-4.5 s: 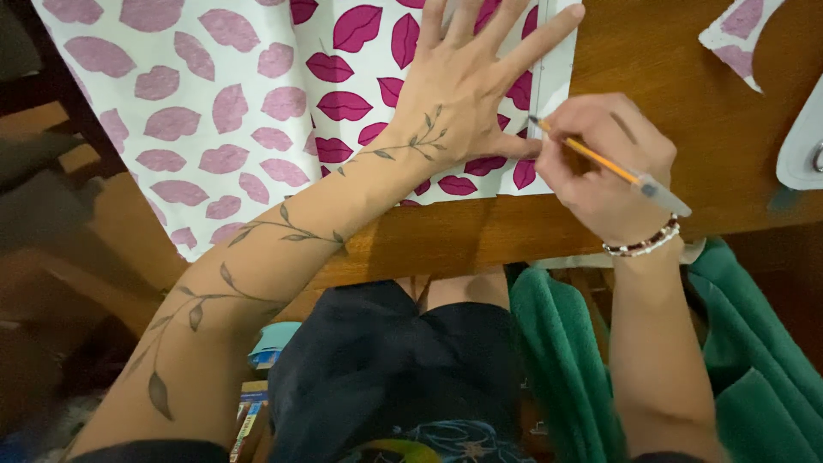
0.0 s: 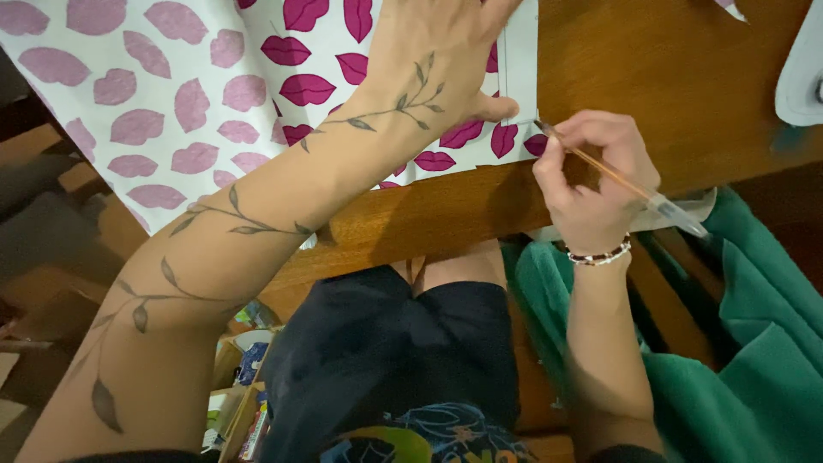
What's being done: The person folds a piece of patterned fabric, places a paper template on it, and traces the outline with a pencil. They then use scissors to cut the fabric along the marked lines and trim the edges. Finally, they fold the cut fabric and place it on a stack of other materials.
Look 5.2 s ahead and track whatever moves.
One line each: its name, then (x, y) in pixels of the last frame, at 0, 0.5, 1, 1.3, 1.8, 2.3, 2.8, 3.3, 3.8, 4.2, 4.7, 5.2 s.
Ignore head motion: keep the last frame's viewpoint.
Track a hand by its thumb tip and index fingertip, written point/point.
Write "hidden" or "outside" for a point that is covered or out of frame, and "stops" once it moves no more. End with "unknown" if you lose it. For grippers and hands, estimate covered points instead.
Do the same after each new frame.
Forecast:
orange pen: (620, 179) (666, 181) outside outside stops
metal scissors: hidden hidden outside outside outside (609, 252) (516, 237) (504, 198) (501, 190) (502, 193) (500, 156) (499, 153)
white paper strip template: (519, 39) (519, 39) outside outside stops
large lip-print fabric: (276, 84) (276, 84) (276, 84) (276, 84) (276, 84) (276, 84) (276, 84) (265, 66) (269, 73) stops
right hand: (554, 134)/(569, 142) (589, 133)/(609, 135) (718, 51)/(747, 38) outside outside (560, 277)/(588, 274) (497, 282)/(508, 282) (473, 269)/(497, 264) (471, 255)/(488, 271) (471, 251)/(486, 275) (480, 235)/(503, 245) (472, 219)/(498, 253)

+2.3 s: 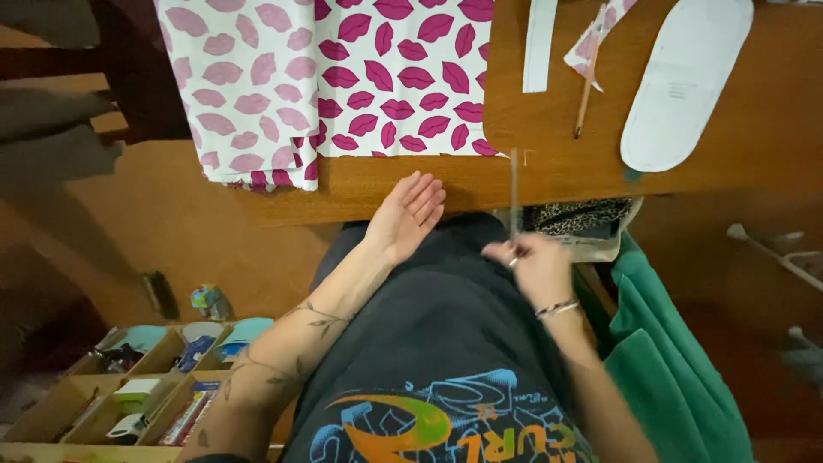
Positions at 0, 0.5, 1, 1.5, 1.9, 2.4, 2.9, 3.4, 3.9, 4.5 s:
metal scissors: (514, 219) (461, 211) (456, 177) (454, 170) (455, 173) (457, 146) (456, 143) (456, 113) (455, 116) (460, 89)
left hand: (419, 172)/(431, 176) (424, 167)/(440, 175) (444, 127)/(443, 139) (445, 133)/(442, 141) (445, 132)/(443, 139) (445, 135)/(444, 138) (446, 134)/(445, 135) (444, 143)/(441, 137) (443, 136)/(441, 129) (427, 122)/(427, 118)
right hand: (487, 247)/(507, 251) (445, 252)/(453, 255) (428, 228)/(446, 234) (429, 217)/(439, 235) (429, 217)/(437, 238) (437, 201)/(452, 218) (433, 191)/(448, 220) (436, 169)/(453, 198) (439, 167)/(444, 197) (441, 151)/(465, 180)

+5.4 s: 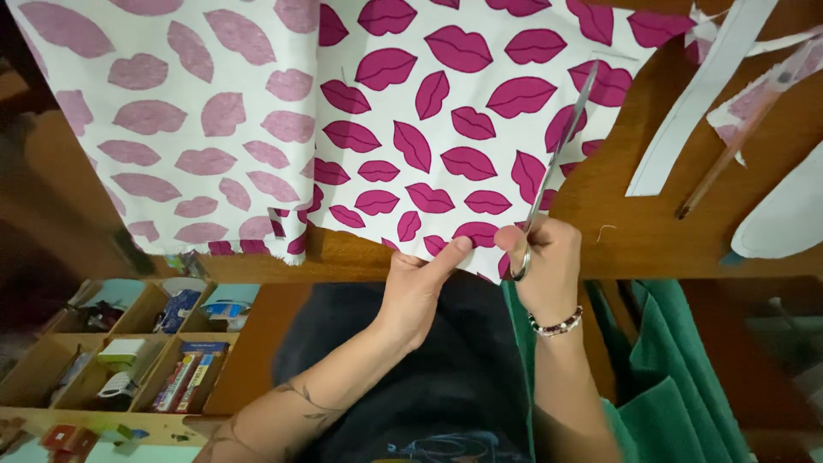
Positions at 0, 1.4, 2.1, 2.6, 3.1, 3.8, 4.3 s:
metal scissors: (550, 174) (578, 127) (608, 90) (672, 319) (598, 406) (707, 434) (584, 425)
large lip-print fabric: (321, 123) (318, 116) (307, 110) (291, 268) (317, 345) stops
lip-print fabric strip: hidden (577, 130) (577, 130) (577, 130) (520, 209) (573, 444) outside
thin curved fabric scrap: (769, 87) (769, 87) (769, 87) (769, 87) (769, 87) (771, 355) (798, 396)
left hand: (478, 240)/(465, 208) (476, 240)/(457, 204) (476, 256)/(456, 212) (568, 189)/(584, 120) (561, 216)/(556, 188) outside/(602, 458) outside/(587, 460)
right hand: (497, 225)/(527, 261) (524, 185)/(543, 230) (538, 145)/(537, 203) (590, 317)/(565, 343) (548, 406)/(541, 418) (585, 439)/(579, 416) outside/(538, 435)

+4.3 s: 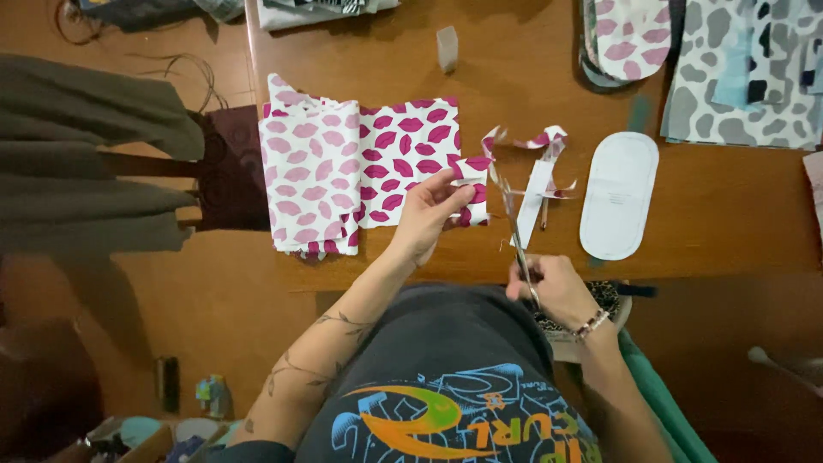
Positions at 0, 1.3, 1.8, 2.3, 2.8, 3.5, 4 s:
metal scissors: (516, 238) (508, 227) (516, 232) (530, 251) stops
lip-print fabric strip: (471, 186) (492, 189) (487, 190) (481, 215) stops
thin curved fabric scrap: (547, 139) (563, 126) (559, 125) (546, 142) (538, 151) stops
left hand: (475, 188)/(470, 177) (494, 191)/(489, 176) (486, 197)/(494, 171) (474, 229)/(498, 198) stops
right hand: (495, 290)/(511, 285) (479, 262)/(503, 280) (498, 277)/(520, 290) (547, 308)/(558, 292) (541, 301)/(557, 285) (538, 304)/(555, 285) (534, 304)/(555, 283)

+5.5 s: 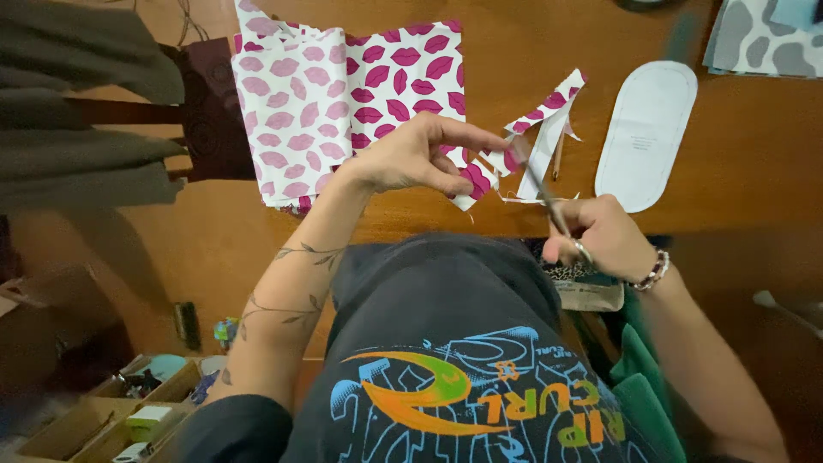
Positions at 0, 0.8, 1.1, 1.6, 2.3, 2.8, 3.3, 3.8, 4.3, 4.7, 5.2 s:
metal scissors: (548, 199) (689, 64) (677, 69) (544, 261) (520, 255) (568, 265) (669, 151) (639, 135) (530, 214) stops
lip-print fabric strip: (473, 180) (496, 151) (460, 153) (446, 195) (449, 209) (464, 175) (529, 154) (514, 152) (489, 147) stops
small pointed fabric offcut: hidden hidden hidden hidden (446, 265) (455, 245) (529, 224) (488, 201) stops
left hand: (467, 194)/(505, 145) (460, 194)/(490, 185) (447, 218)/(470, 187) (443, 243)/(466, 209) (446, 248)/(475, 210) (459, 237)/(486, 176) (531, 212)/(549, 142) (521, 163)/(524, 132) (499, 176)/(494, 123) stops
right hand: (533, 251)/(559, 244) (566, 76)/(584, 93) (571, 95)/(584, 107) (555, 344)/(562, 280) (529, 324)/(579, 283) (571, 333)/(586, 294) (546, 148)/(578, 159) (527, 178)/(550, 183) (502, 295)/(528, 257) (503, 293)/(533, 266) (503, 283)/(536, 267)

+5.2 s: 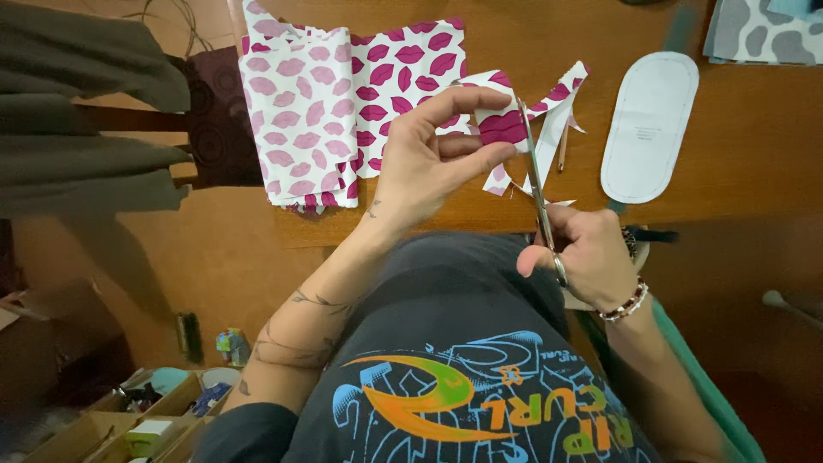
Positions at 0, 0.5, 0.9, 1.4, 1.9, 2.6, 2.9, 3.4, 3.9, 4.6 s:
metal scissors: (539, 195) (536, 196) (550, 196) (614, 170) (605, 167) (548, 188) (532, 241) (530, 228) (524, 219) (576, 163)
lip-print fabric strip: (499, 121) (499, 118) (493, 128) (495, 173) (486, 168) (453, 191) (465, 192) (470, 193) (464, 188) (466, 174)
left hand: (512, 149)/(505, 98) (513, 151)/(505, 101) (509, 159)/(500, 96) (485, 189)/(505, 134) (493, 178)/(492, 143) (481, 183)/(480, 167) (486, 180)/(484, 160) (494, 178)/(490, 159) (490, 174)/(486, 157) (491, 157)/(487, 149)
right hand: (515, 267)/(546, 253) (510, 261)/(547, 255) (512, 249)/(538, 251) (510, 195)/(545, 187) (505, 183)/(535, 180) (524, 278)/(516, 239) (517, 342)/(524, 273) (507, 327)/(538, 285) (497, 301)/(541, 283) (547, 205)/(574, 215)

